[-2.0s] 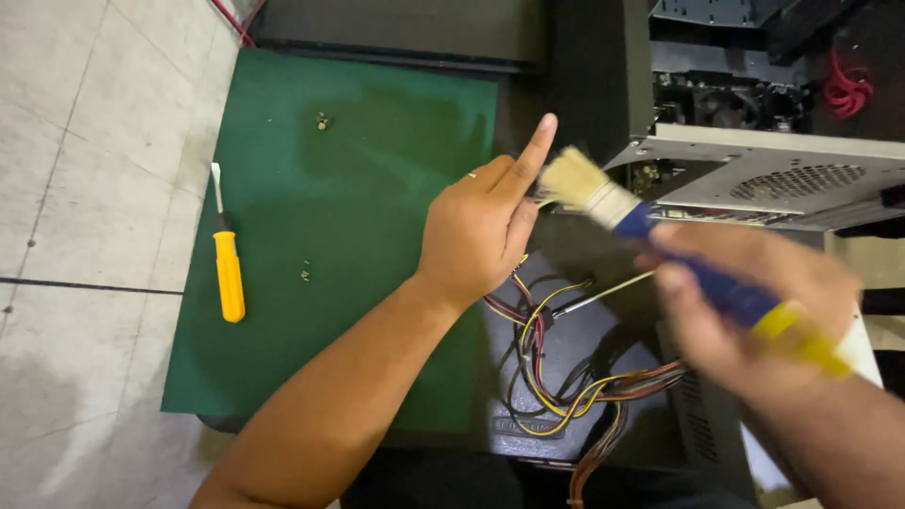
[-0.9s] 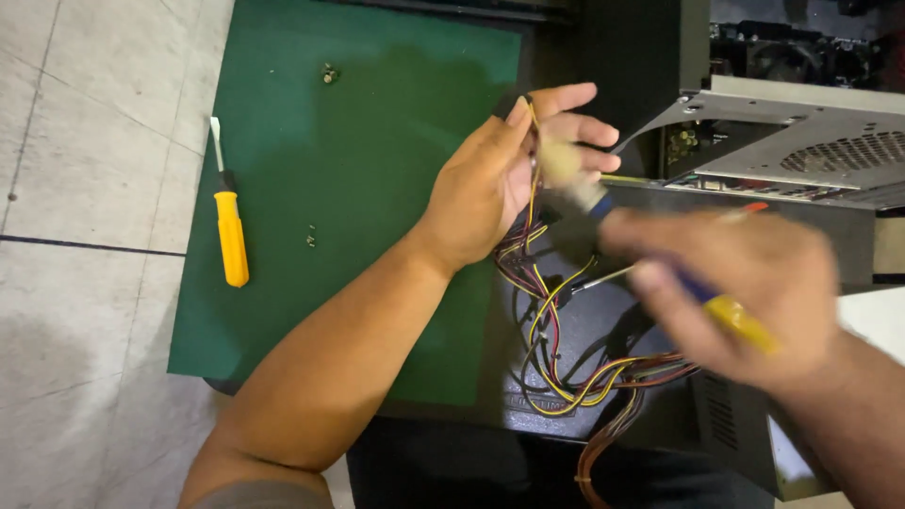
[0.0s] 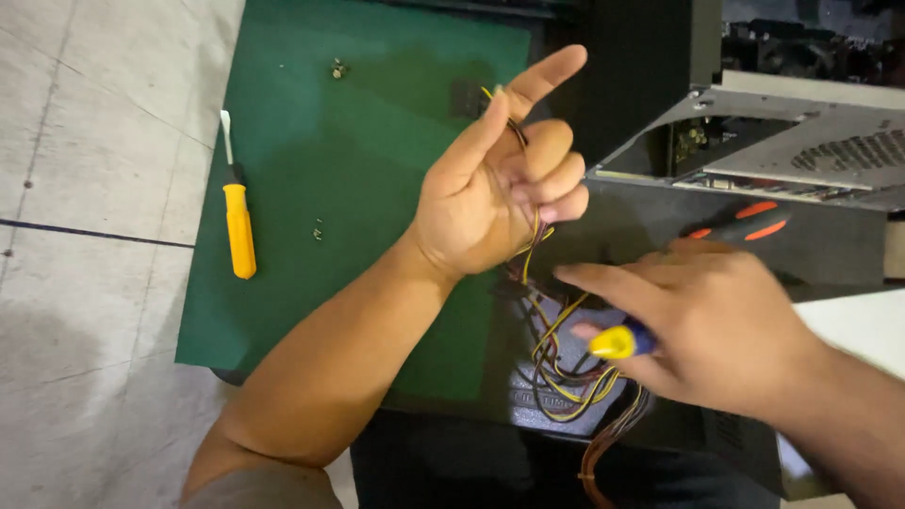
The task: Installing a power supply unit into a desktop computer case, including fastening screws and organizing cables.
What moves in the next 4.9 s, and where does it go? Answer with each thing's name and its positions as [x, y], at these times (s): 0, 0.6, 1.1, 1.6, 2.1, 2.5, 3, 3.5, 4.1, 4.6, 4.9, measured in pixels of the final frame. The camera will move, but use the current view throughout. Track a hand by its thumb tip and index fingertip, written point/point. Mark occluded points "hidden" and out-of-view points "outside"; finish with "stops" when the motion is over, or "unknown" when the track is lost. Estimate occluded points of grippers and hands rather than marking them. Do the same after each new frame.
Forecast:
blue and yellow paintbrush: [633, 336] [629, 348] [623, 282] [761, 303] [750, 314] [697, 323] [702, 341] [708, 332] [671, 369] [646, 348] [656, 343]
multicolored power supply cable bundle: [544, 304] [565, 296] [579, 307] [576, 299] [576, 301] [558, 303] [556, 305] [550, 307] [540, 297] stops
left hand: [501, 95]/[579, 51] [573, 162]/[614, 152] [574, 190]/[664, 144] [582, 149]/[645, 110] [557, 138]/[636, 115] [539, 129]/[615, 129] [533, 128]/[602, 143] [529, 126]/[591, 142] [509, 118]/[570, 125] [498, 114]/[559, 120] [488, 111]/[548, 113]
right hand: [601, 332]/[568, 282] [575, 339]/[631, 342] [611, 290]/[611, 267] [776, 318]/[707, 259] [730, 312]/[694, 270] [677, 320]/[642, 287] [653, 324]/[625, 310] [654, 323]/[626, 312] [625, 367]/[615, 357] [594, 344]/[632, 351] [613, 337]/[624, 334]

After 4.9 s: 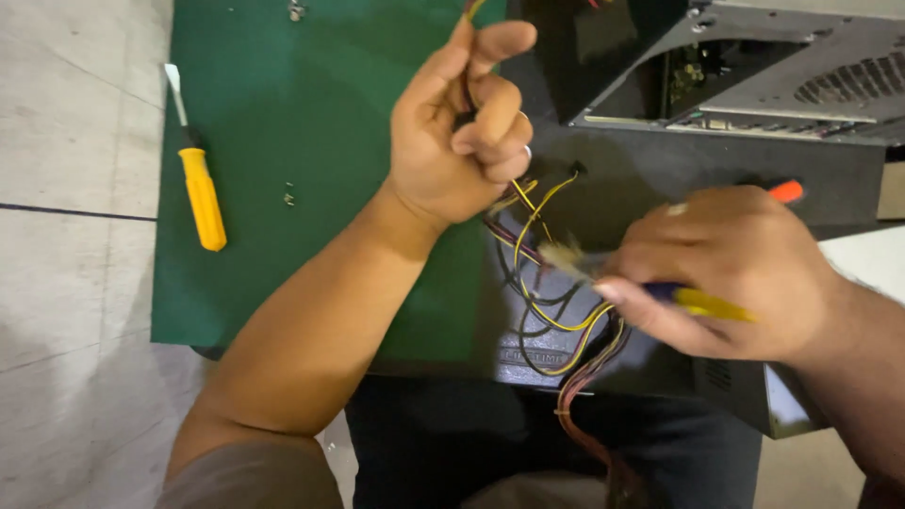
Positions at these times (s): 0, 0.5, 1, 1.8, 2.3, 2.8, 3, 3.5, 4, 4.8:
blue and yellow paintbrush: [651, 290] [672, 275] [723, 310] [703, 326] [739, 216] [663, 183] [659, 246] [722, 167] [679, 265] [823, 196]
multicolored power supply cable bundle: [530, 247] [548, 240] [549, 241] [549, 243] [531, 253] [533, 236] [534, 240] [536, 238] [526, 241] [534, 232]
left hand: [462, 36]/[530, 31] [462, 34]/[529, 33] [448, 32]/[506, 28] [448, 26]/[512, 35] [449, 26]/[508, 45] [477, 27]/[568, 32] [484, 32]/[578, 24] [478, 26]/outside [480, 28]/outside [474, 28]/outside
right hand: [606, 286]/[617, 283] [606, 280]/[639, 288] [659, 303]/[703, 312] [635, 353]/[683, 331] [710, 206]/[668, 215] [679, 223]/[625, 166] [637, 239]/[595, 206] [745, 237]/[720, 154] [669, 259]/[622, 241] [789, 154]/[722, 178]

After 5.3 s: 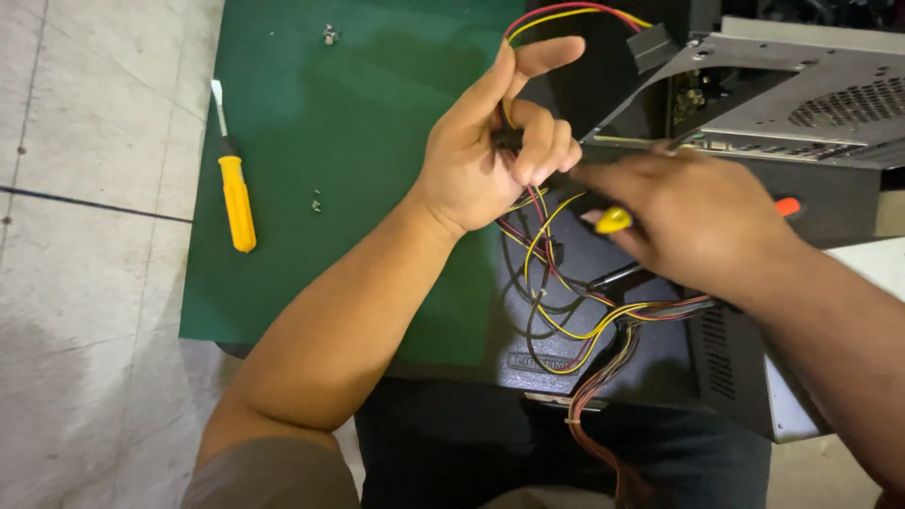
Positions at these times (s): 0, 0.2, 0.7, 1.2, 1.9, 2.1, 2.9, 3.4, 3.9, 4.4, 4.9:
blue and yellow paintbrush: [622, 219] [619, 230] [611, 237] [613, 255] [637, 256] [649, 274] [681, 286] [748, 246] [896, 254] [684, 235] [600, 278]
multicolored power supply cable bundle: [543, 240] [543, 243] [543, 245] [539, 248] [541, 240] [544, 244] [542, 252] [552, 227] [567, 248] [549, 253] [546, 271]
left hand: [505, 54]/[584, 47] [506, 54]/[584, 49] [503, 56]/[582, 57] [506, 62]/[583, 77] [502, 51]/[569, 66] [509, 53]/[576, 79] [529, 62]/[591, 111] [556, 173]/[629, 131] [519, 117]/[553, 86] [483, 67]/[511, 89] [505, 83]/[543, 102]
right hand: [606, 227]/[581, 173] [633, 235]/[583, 200] [618, 254]/[571, 198] [613, 261]/[573, 239] [628, 242]/[568, 205] [610, 248]/[570, 217] [619, 264]/[591, 233] [727, 174]/[670, 149] [879, 173]/[835, 114] [657, 218]/[629, 203] [592, 256]/[543, 230]

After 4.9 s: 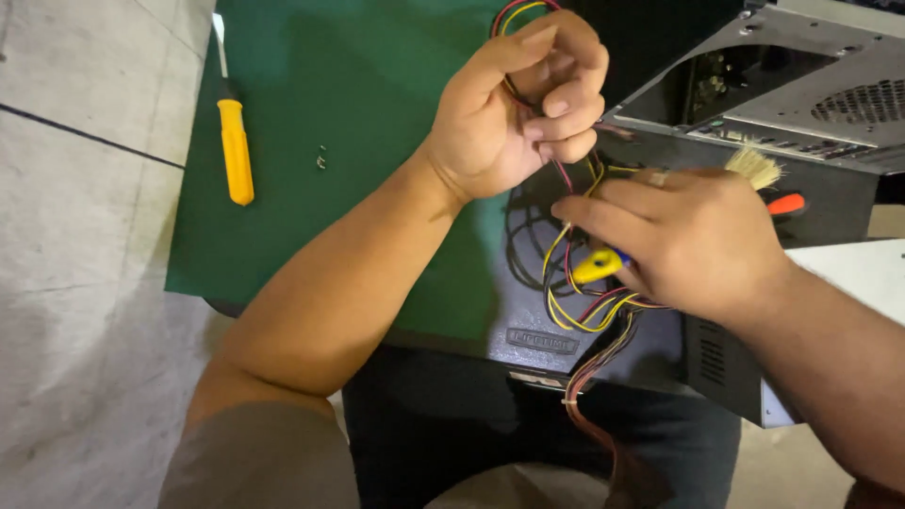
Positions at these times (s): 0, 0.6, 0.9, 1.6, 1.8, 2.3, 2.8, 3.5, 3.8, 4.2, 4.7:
blue and yellow paintbrush: [614, 260] [709, 360] [770, 452] [706, 297] [892, 474] outside [674, 373] [788, 352] outside [861, 230] [849, 267]
multicolored power supply cable bundle: [566, 247] [582, 282] [620, 324] [606, 320] [606, 319] [668, 395] [595, 370] [614, 338] [641, 339] [642, 330] [653, 366]
left hand: [553, 39]/[592, 63] [522, 45]/[576, 64] [550, 47]/[563, 121] [561, 44]/[582, 130] [593, 40]/[598, 97] [565, 304]/[536, 334] [575, 370]/[593, 352] [545, 329]/[560, 317] [556, 327]/[565, 312] [552, 335]/[551, 298] [620, 359]/[614, 324]
right hand: [606, 237]/[561, 207] [620, 331]/[606, 302] [680, 413]/[677, 377] [669, 297]/[664, 261] [754, 380]/[751, 382] [703, 474]/[669, 464] [649, 404]/[646, 378] [761, 373]/[780, 377] [809, 328]/[870, 359] [775, 238]/[808, 277] [778, 244]/[741, 268]

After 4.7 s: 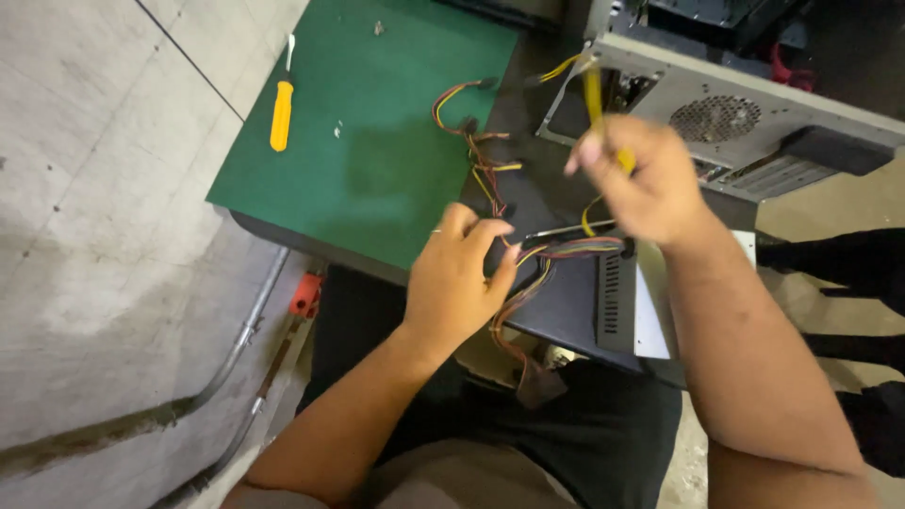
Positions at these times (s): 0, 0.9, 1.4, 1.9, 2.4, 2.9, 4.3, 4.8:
blue and yellow paintbrush: [624, 161] [728, 240] [717, 436] [710, 465] outside [650, 382] [676, 398] [717, 420]
multicolored power supply cable bundle: [526, 247] [515, 257] [588, 260] [571, 332] [609, 331] [604, 319] [607, 354] [580, 297]
left hand: [512, 255]/[507, 224] [519, 182]/[541, 168] [593, 247]/[599, 255] [601, 290]/[598, 319] [625, 335]/[633, 337] [613, 291]/[611, 285] [627, 343]/[621, 354] [625, 392]/[628, 386]
right hand: [580, 142]/[572, 170] [836, 286]/[748, 226] [753, 482]/[701, 408] outside/[700, 450] outside/[795, 481] [588, 357]/[586, 349] [635, 368]/[620, 363] [662, 370]/[665, 345]

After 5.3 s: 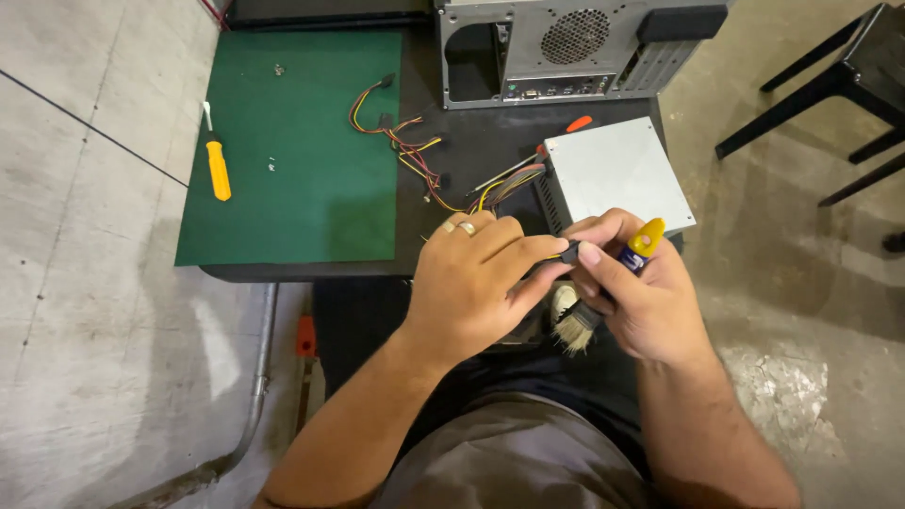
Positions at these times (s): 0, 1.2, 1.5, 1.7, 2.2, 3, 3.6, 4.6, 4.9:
blue and yellow paintbrush: [622, 269] [616, 280] [621, 283] [616, 278] [584, 260] [508, 189] [480, 167] [508, 175] [499, 193]
multicolored power supply cable bundle: [484, 201] [480, 204] [477, 204] [476, 204] [455, 219] [439, 207] [427, 202] [426, 195] [415, 192]
left hand: [558, 257]/[558, 244] [541, 257]/[547, 246] [539, 260]/[545, 249] [542, 266]/[542, 248] [384, 192]/[439, 185] [319, 143]/[383, 130] [290, 68]/[350, 58] [296, 18]/[315, 69] [304, 33]/[318, 82]
right hand: [583, 251]/[578, 248] [567, 268]/[563, 237] [558, 272]/[559, 243] [561, 267]/[558, 245] [617, 211]/[581, 250] [518, 179]/[508, 180] [522, 171]/[493, 164] [500, 144]/[522, 154] [506, 170]/[512, 189]

